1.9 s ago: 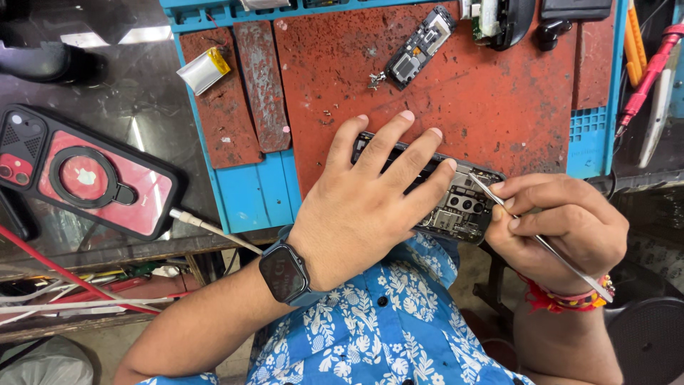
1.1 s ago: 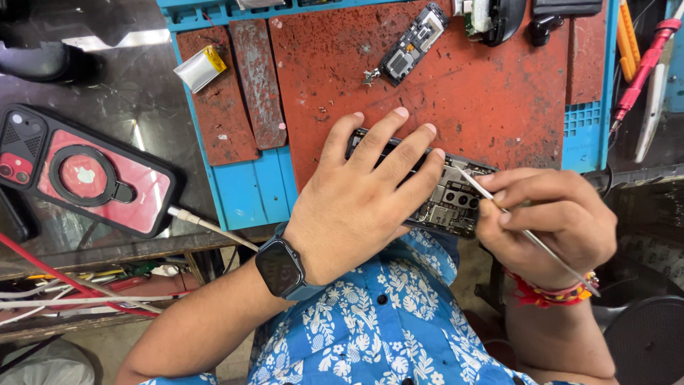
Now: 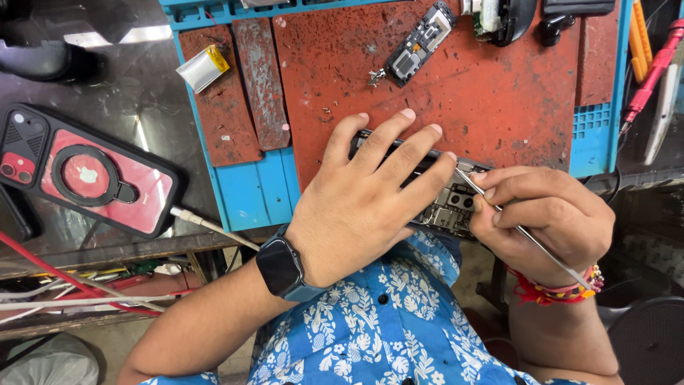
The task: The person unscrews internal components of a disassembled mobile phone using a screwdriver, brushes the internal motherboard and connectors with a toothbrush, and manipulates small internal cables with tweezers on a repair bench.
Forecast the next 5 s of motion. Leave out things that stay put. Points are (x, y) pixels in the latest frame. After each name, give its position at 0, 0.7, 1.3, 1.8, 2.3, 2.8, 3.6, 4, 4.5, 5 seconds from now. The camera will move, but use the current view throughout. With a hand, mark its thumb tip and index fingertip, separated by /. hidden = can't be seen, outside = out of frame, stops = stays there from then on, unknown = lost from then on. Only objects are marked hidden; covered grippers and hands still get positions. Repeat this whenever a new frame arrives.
metal tweezers: (525, 232) (587, 190) (560, 192) (552, 189) (548, 192) (548, 193) (551, 199) stops
left hand: (414, 227)/(448, 157) (416, 198)/(453, 160) stops
right hand: (473, 192)/(503, 211) (546, 172)/(570, 175) (486, 175)/(520, 173) (481, 169)/(512, 171) (483, 175)/(514, 172) (481, 171)/(514, 171) (480, 170)/(514, 173) (479, 174)/(512, 174) stops

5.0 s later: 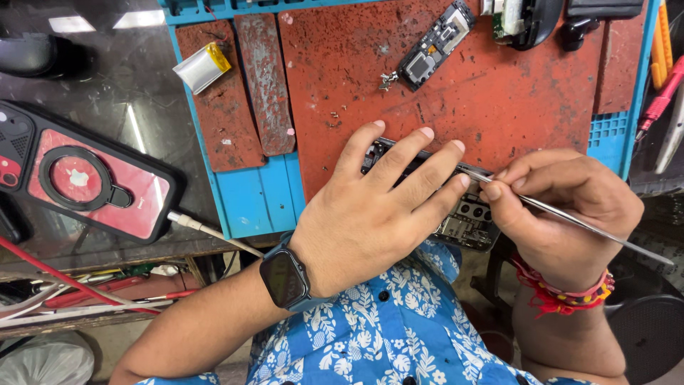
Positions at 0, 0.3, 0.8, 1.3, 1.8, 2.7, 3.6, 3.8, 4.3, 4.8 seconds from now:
right hand: (493, 183)/(525, 183) (495, 182)/(525, 189) (491, 183)/(522, 186) (491, 182)/(522, 189) (497, 182)/(525, 195) stops

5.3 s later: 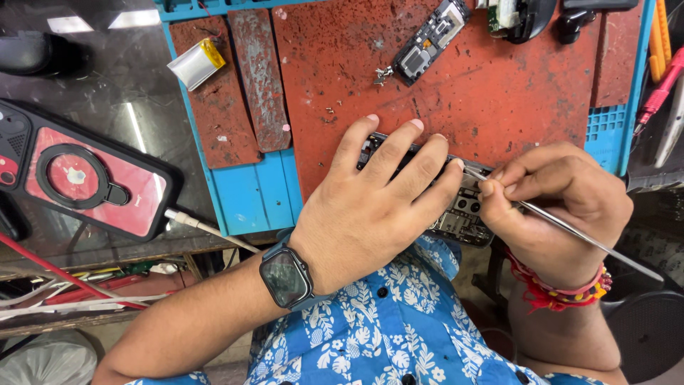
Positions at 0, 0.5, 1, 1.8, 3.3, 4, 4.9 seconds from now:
metal tweezers: (562, 225) (565, 224) (573, 218) (560, 219) (581, 214) (619, 201) (623, 203)
left hand: (429, 201)/(452, 163) (428, 199)/(455, 159) (428, 202)/(452, 162) (424, 206)/(454, 150) (424, 201)/(452, 158) (422, 202)/(457, 159) (449, 251)/(459, 129)
right hand: (485, 178)/(513, 195) (486, 179)/(515, 193) (499, 176)/(528, 192) (491, 187)/(518, 193) (526, 180)/(552, 188) (584, 181)/(610, 177) (586, 180)/(616, 178)

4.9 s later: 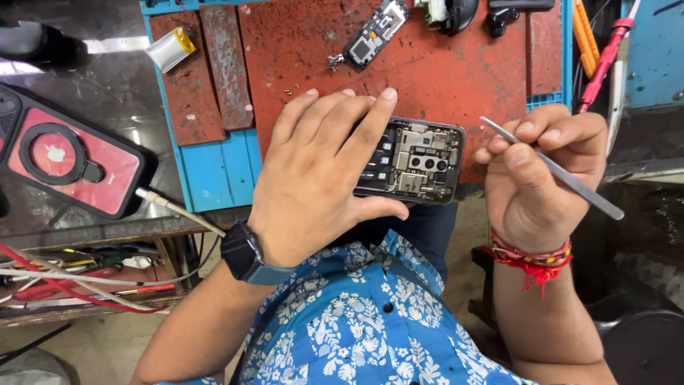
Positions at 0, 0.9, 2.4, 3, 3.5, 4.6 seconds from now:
metal tweezers: (553, 167) (556, 163) (509, 232) (504, 225) (500, 226) (502, 232)
opened phone with exposed motherboard: (379, 157) (382, 151) (372, 140) stops
left hand: (400, 217)/(389, 91) (409, 208)/(403, 93) (394, 191)/(412, 157) stops
right hand: (520, 148)/(545, 145) (514, 150)/(533, 142) (457, 212)/(490, 204) (453, 206)/(480, 202) (451, 206)/(478, 201) (453, 207)/(476, 212)

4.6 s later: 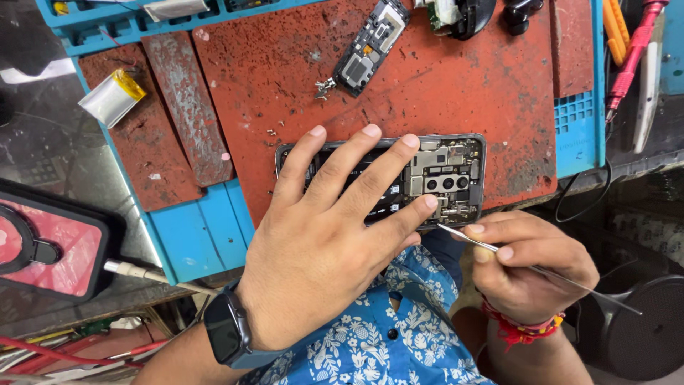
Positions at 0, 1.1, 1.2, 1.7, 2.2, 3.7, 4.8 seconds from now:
metal tweezers: (540, 268) (531, 279) (539, 274) (596, 272) (620, 284) (649, 260) (565, 63)
white and grey toothbrush: (654, 46) (654, 46) (654, 46) (654, 46) (654, 46) (654, 46) outside
left hand: (416, 245)/(431, 201) (418, 243)/(431, 201) (417, 242)/(429, 199) (419, 241)/(421, 182) (418, 242)/(419, 186) (422, 243)/(421, 186) (361, 251)/(356, 171)
right hand: (478, 237)/(507, 245) (477, 253)/(512, 244) (487, 255)/(520, 244) (579, 268)/(558, 250) outside/(608, 270) (554, 211)/(580, 212) outside

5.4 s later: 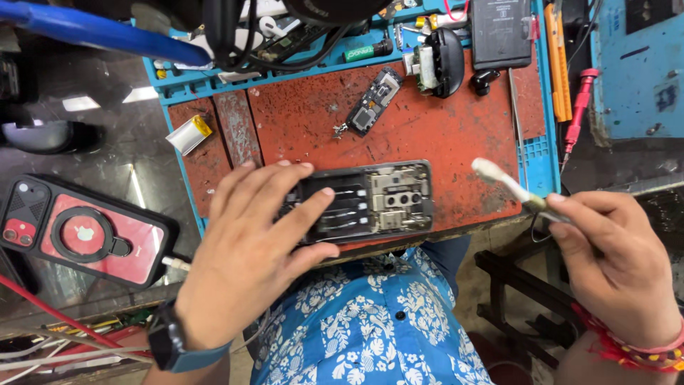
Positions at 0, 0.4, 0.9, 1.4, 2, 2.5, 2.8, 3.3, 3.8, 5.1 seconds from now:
opened phone with exposed motherboard: (356, 203) (341, 206) (338, 208) stops
white and grey toothbrush: (540, 204) (455, 193) (475, 179) (460, 181) (471, 179) (455, 184) (445, 186) (452, 256) (410, 251) (401, 238)
left hand: (333, 255)/(327, 192) (362, 264)/(367, 219) (353, 259)/(365, 222) (355, 257)/(364, 223) (352, 260)/(362, 223) (354, 258)/(362, 224) (353, 260)/(360, 224) (331, 260)/(318, 196) (342, 256)/(299, 192) (350, 255)/(268, 176)
right hand: (555, 228)/(555, 197) (517, 225)/(467, 196) (529, 207)/(477, 177) (521, 211)/(465, 179) (524, 212)/(473, 178) (521, 218)/(467, 181) (508, 216)/(456, 182) (475, 296)/(465, 246) (426, 302)/(420, 250) (432, 300)/(417, 237)

